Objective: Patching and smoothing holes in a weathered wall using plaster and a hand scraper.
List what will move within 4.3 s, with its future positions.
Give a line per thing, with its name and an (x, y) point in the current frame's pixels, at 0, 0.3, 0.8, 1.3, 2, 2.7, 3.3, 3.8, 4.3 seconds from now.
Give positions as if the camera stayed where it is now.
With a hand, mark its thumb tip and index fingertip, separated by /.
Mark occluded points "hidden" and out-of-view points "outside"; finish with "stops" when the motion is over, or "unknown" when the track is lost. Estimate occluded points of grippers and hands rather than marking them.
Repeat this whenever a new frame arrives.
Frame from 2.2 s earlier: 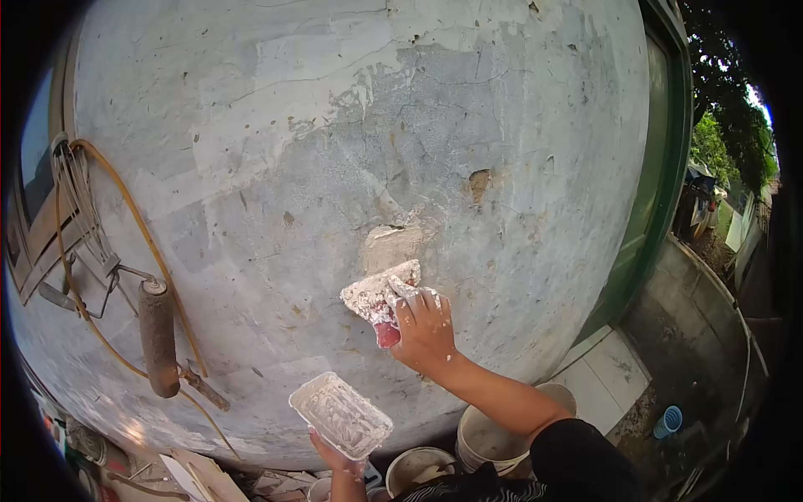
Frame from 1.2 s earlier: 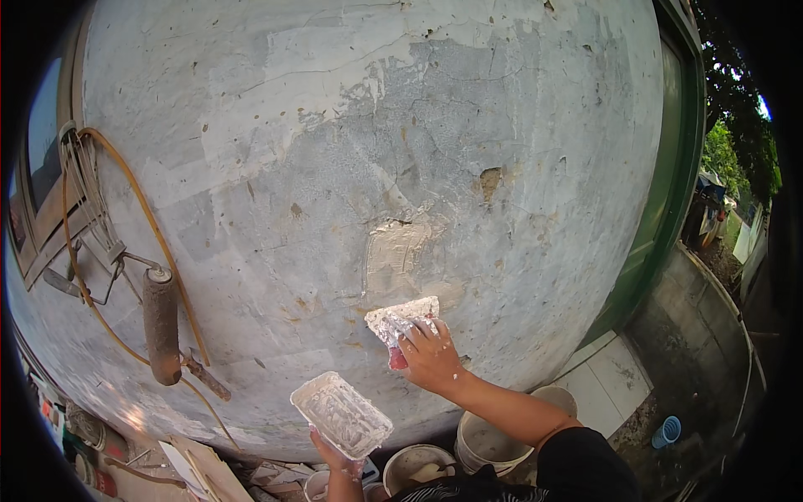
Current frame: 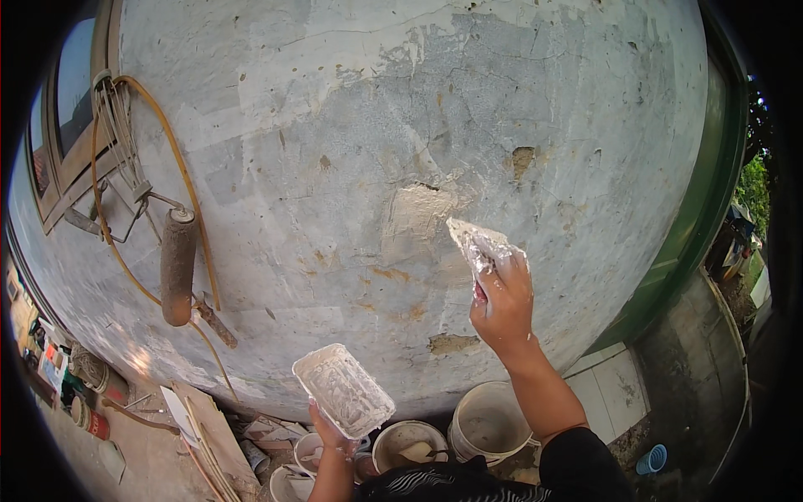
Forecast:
red plaster-covered hand scraper: (482, 251) (433, 248) (439, 297) (428, 251) (462, 336) (427, 364) (423, 373) (415, 380) (435, 363)
rectangular plastic plaster tub: (344, 392) (346, 391) (345, 389) (342, 389) (333, 383) (360, 391) (375, 386) (376, 379) (376, 377)
left hand: (307, 399)/(333, 377) (309, 398)/(333, 376) (309, 396)/(333, 374) (307, 397)/(331, 375) (307, 418)/(323, 377) (349, 441)/(340, 377) (388, 442)/(363, 365) (376, 422)/(362, 368) (377, 413)/(364, 365)
right hand: (484, 287)/(476, 256) (425, 281)/(414, 258) (433, 333)/(425, 314) (410, 287)/(407, 261) (467, 350)/(465, 338) (432, 378)/(434, 363) (434, 381)/(433, 369) (424, 396)/(419, 376) (430, 373)/(439, 346)

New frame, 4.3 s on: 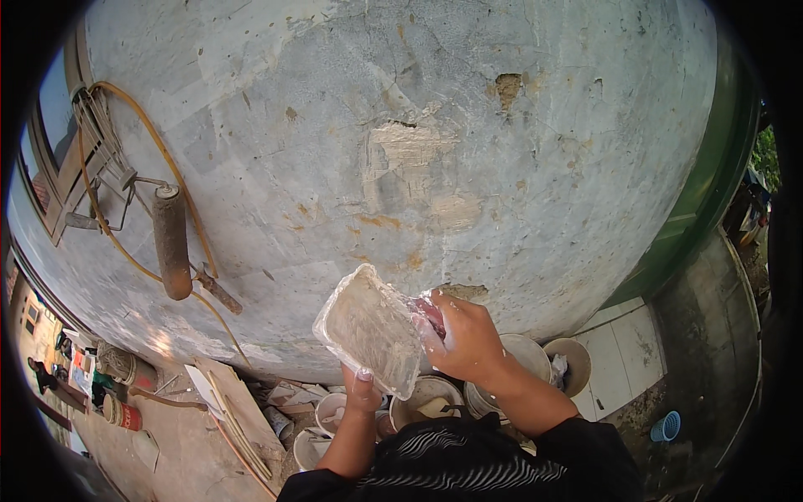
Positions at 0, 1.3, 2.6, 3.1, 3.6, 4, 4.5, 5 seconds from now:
red plaster-covered hand scraper: (424, 315) (419, 302) (410, 291) (392, 281) (408, 276) (482, 204) (411, 153) (406, 155)
rectangular plastic plaster tub: (368, 331) (379, 333) (383, 335) (392, 340) (371, 335) (354, 335) (337, 333) (333, 328)
left hand: (365, 370)/(358, 320) (374, 364)/(365, 321) (365, 354)/(375, 326) (364, 336)/(386, 329) (338, 337)/(366, 324) (314, 341)/(345, 319) (300, 341)/(329, 320) (296, 330)/(328, 316)
right hand: (419, 325)/(428, 295) (418, 311)/(423, 288) (417, 306)/(414, 287) (413, 302)/(396, 281) (423, 286)/(419, 267) (498, 205)/(494, 195) (426, 196)/(404, 156) (401, 200)/(382, 156)

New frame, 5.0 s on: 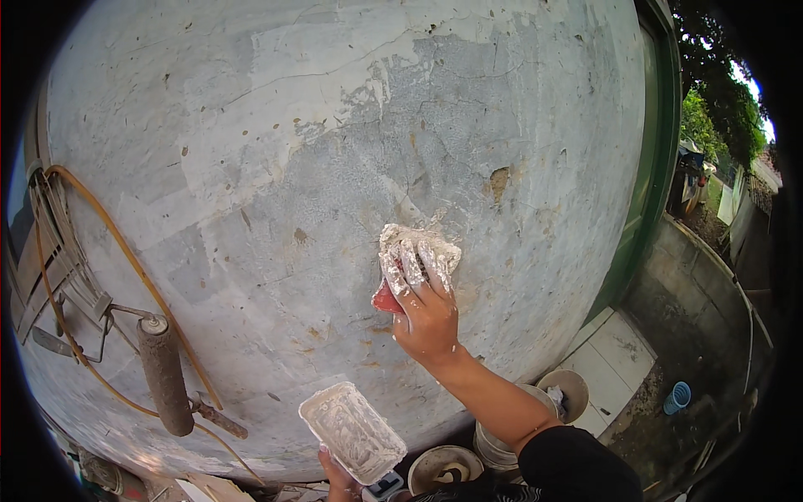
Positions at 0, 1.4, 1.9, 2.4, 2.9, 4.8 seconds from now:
red plaster-covered hand scraper: (412, 261) (388, 266) (363, 350) (380, 293) (455, 270) (304, 495)
rectangular plastic plaster tub: (353, 433) (327, 450) (321, 452) (309, 464) (311, 463) hidden
left hand: (317, 443)/(342, 422) (307, 454)/(313, 443) (281, 460)/(308, 441) (288, 475)/(294, 459) (272, 470)/(297, 450) unknown
right hand: (411, 304)/(391, 266) (384, 312)/(373, 269) (378, 390)/(360, 366) (377, 340)/(373, 319) (455, 310)/(450, 289) outside/(319, 497)

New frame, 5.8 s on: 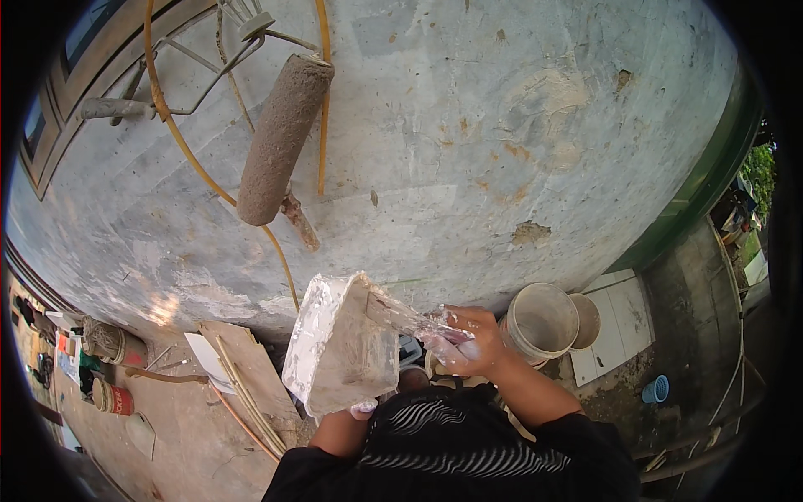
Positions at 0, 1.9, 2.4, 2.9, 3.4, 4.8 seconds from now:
red plaster-covered hand scraper: (410, 319) (601, 196) (555, 125) (520, 131) (535, 107) (550, 124)
rectangular plastic plaster tub: hidden (429, 248) (428, 248) (429, 245) (428, 248) (454, 253)
right hand: (428, 341)/(422, 328) (601, 216)/(600, 201) (561, 149)/(570, 125) (528, 162)/(535, 134) (558, 135)/(554, 126) (569, 157)/(564, 143)

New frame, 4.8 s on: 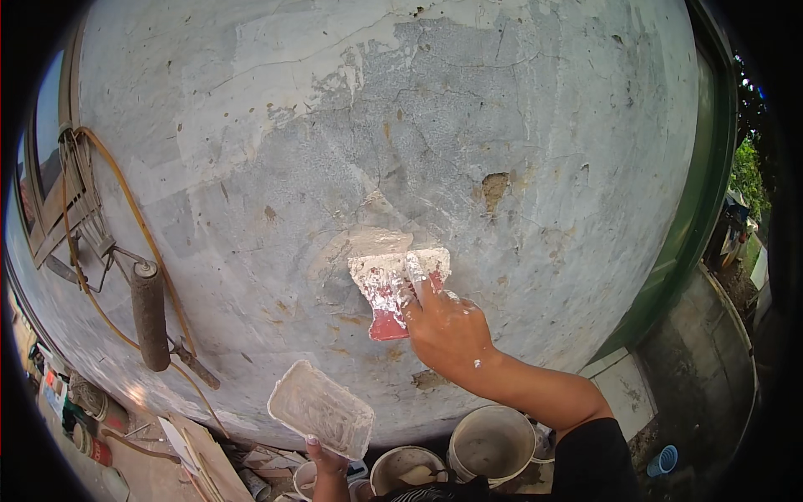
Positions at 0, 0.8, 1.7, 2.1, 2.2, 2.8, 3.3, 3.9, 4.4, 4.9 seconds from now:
red plaster-covered hand scraper: (395, 284) (465, 249) (476, 253) (365, 271) (415, 250) (421, 250) (335, 324) (373, 264) (387, 320) (369, 303)
rectangular plastic plaster tub: (321, 410) (309, 423) (270, 427) (262, 435) (254, 438) (266, 436) (269, 433) (247, 443) (256, 442) (252, 448)
left hand: (309, 438)/(316, 402) (294, 452)/(304, 415) (250, 452)/(268, 418) (239, 461)/(256, 427) (235, 462)/(252, 428) (244, 458)/(262, 428) (246, 456)/(266, 425) (226, 481)/(249, 441) (234, 468)/(254, 434) (232, 473)/(250, 440)
right hand: (424, 320)/(418, 303) (468, 277)/(463, 262) (476, 272)/(481, 261) (383, 282)/(391, 273) (435, 260)/(445, 252) (418, 280)/(423, 274) (351, 359)/(346, 339) (385, 315)/(376, 286) (413, 354)/(402, 336) (385, 336)/(380, 322)

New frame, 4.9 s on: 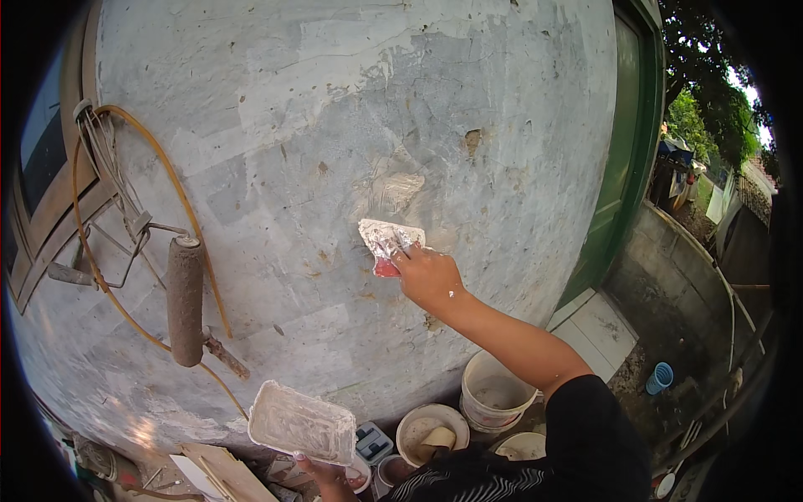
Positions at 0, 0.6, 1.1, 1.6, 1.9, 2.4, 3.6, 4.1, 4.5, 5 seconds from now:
red plaster-covered hand scraper: (390, 243) (435, 180) (371, 244) (477, 144) (424, 168) (403, 270) (430, 215) (467, 213) (437, 289) (419, 151)
right hand: (409, 267)/(402, 258) (453, 188)/(453, 179) (396, 247)/(394, 237) (484, 162)/(485, 150) (436, 199)/(434, 181) (426, 286)/(414, 274) (448, 246)/(440, 229) (479, 243)/(472, 229) (449, 313)/(445, 302) (440, 194)/(431, 178)

